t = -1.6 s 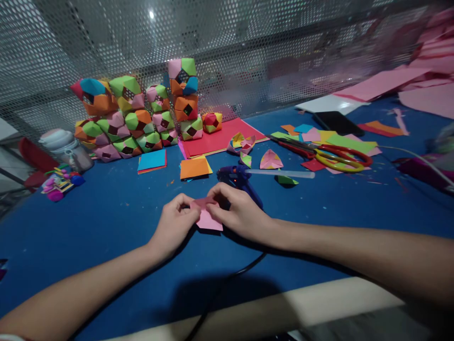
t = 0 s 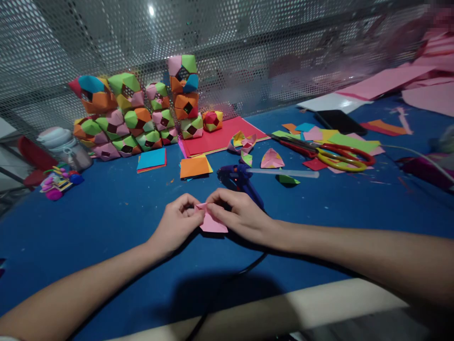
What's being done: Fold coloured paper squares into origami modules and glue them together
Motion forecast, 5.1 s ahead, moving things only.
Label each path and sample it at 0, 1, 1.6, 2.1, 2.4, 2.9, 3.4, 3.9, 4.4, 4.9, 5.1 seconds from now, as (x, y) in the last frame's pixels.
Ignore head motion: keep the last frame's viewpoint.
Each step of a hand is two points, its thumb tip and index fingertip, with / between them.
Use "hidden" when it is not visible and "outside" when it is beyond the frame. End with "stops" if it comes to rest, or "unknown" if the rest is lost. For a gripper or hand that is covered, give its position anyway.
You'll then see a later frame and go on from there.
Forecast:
pink origami paper module: (210, 220) (208, 219) (210, 219) (203, 206) (201, 210) (202, 214) stops
left hand: (207, 212)/(204, 211) (204, 204)/(206, 210) (206, 209)/(204, 214) (204, 205)/(200, 207) (203, 208)/(197, 209) (204, 205)/(203, 208) (206, 207)/(205, 208) (202, 203)/(203, 207) (201, 202)/(204, 204) (202, 209)/(203, 208) (204, 208)/(201, 206)
right hand: (211, 207)/(208, 212) (209, 208)/(209, 211) (211, 211)/(208, 211) (210, 206)/(207, 202) (211, 204)/(213, 207) (208, 209)/(212, 217) (205, 207)/(208, 210) (206, 207)/(207, 211) (208, 206)/(212, 213) (208, 210)/(209, 212) (210, 205)/(213, 212)

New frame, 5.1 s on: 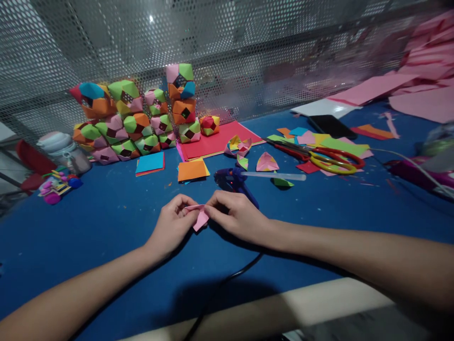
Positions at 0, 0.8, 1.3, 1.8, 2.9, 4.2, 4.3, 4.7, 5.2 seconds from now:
left hand: (201, 211)/(198, 209) (202, 209)/(203, 207) (197, 201)/(201, 204) (200, 203)/(204, 209) (201, 207)/(205, 208) (196, 205)/(198, 208) (197, 206)/(198, 208) (202, 209)/(203, 209) (204, 212)/(204, 214)

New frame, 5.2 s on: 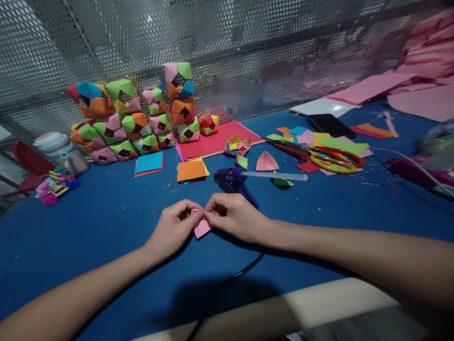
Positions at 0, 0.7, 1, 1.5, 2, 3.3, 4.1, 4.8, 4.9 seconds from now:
pink origami paper module: (201, 224) (202, 223) (203, 224) (200, 219) (200, 212) (194, 209) (183, 202) (219, 234) (221, 231)
green origami paper module: (282, 182) (282, 182) (282, 182) (282, 182) (282, 182) (204, 226) (205, 216) (202, 214) (201, 214)
left hand: (204, 213)/(204, 215) (202, 211)/(208, 215) (205, 213)/(207, 211) (201, 207)/(200, 211) (203, 201)/(199, 207) (193, 200)/(194, 198) (182, 194)/(184, 196) (215, 221)/(215, 223) (215, 220)/(212, 218)
right hand: (206, 215)/(209, 219) (208, 216)/(211, 220) (209, 213)/(213, 218) (205, 215)/(202, 212) (303, 180)/(286, 180) (212, 220)/(195, 214) (214, 211)/(210, 209) (222, 221)/(212, 218) (224, 217)/(217, 220)

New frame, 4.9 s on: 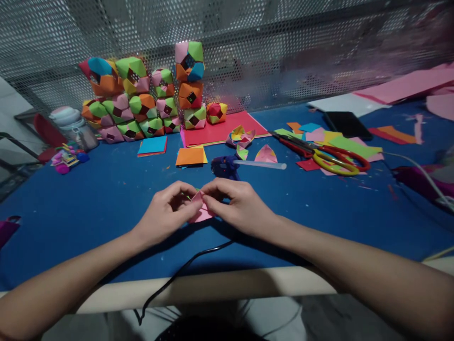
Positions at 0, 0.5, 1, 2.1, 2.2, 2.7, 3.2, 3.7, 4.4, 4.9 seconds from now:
pink origami paper module: (201, 208) (204, 200) (196, 205) (202, 197) (202, 191) (197, 193) (197, 210) (198, 214) (200, 211) hidden
green origami paper module: (191, 195) (189, 194) (185, 198) (181, 190) (191, 202) stops
left hand: (197, 198)/(196, 198) (188, 192)/(190, 195) (198, 200)/(192, 198) (182, 186)/(178, 185) (191, 194)/(188, 195) (194, 197)/(188, 195) (192, 196)/(191, 193) (193, 198)/(198, 191) (194, 198)/(197, 191) (194, 198)/(198, 197)
right hand: (206, 197)/(199, 198) (213, 191)/(206, 193) (203, 194)/(198, 198) (208, 188)/(207, 194) (206, 188)/(204, 193) (198, 193)/(196, 197) (198, 193)/(194, 198) (196, 194)/(195, 200) (197, 193)/(197, 198) (203, 198)/(207, 205)

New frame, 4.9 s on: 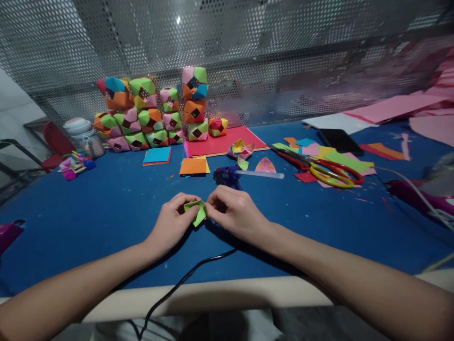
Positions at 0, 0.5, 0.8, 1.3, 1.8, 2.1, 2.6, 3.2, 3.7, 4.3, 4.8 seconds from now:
pink origami paper module: hidden hidden hidden (213, 226) (217, 232) (212, 230) (203, 226) (194, 222) hidden hidden hidden
green origami paper module: (198, 211) (198, 216) (198, 216) (203, 221) (203, 225) (200, 215) (201, 215) (199, 212) stops
left hand: (199, 205)/(203, 204) (203, 208)/(210, 209) (203, 207)/(209, 213) (205, 214)/(201, 214) (207, 219)/(206, 218) (203, 205)/(199, 207) (201, 210)/(200, 209) (199, 206)/(196, 208) (200, 210)/(199, 208) (199, 205)/(195, 211) (202, 207)/(200, 206)
right hand: (208, 205)/(212, 211) (208, 209)/(209, 216) (208, 208)/(208, 214) (207, 209)/(204, 215) (211, 215)/(212, 218) (205, 207)/(207, 209) (207, 206)/(206, 210) (205, 207)/(205, 210) stops

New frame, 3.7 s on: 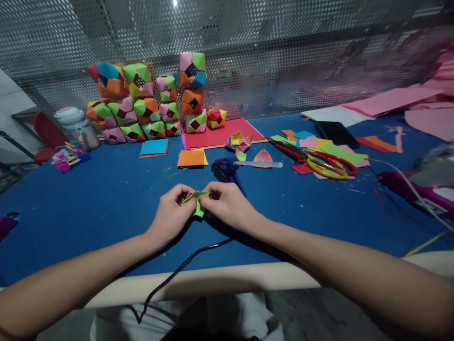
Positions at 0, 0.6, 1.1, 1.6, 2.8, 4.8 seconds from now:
pink origami paper module: hidden hidden hidden hidden (190, 187) (198, 200)
blue hot glue gun: (226, 170) (226, 170) (226, 170) (226, 170) (226, 170) (227, 198)
left hand: (197, 200)/(196, 198) (196, 196)/(192, 202) (199, 197)/(197, 196) (195, 196)/(190, 196) (197, 194)/(191, 195) (192, 192)/(188, 195)
right hand: (202, 199)/(203, 205) (201, 195)/(201, 202) (200, 198)/(203, 203) (202, 195)/(200, 200) (198, 195)/(202, 199) (223, 209)/(228, 211)

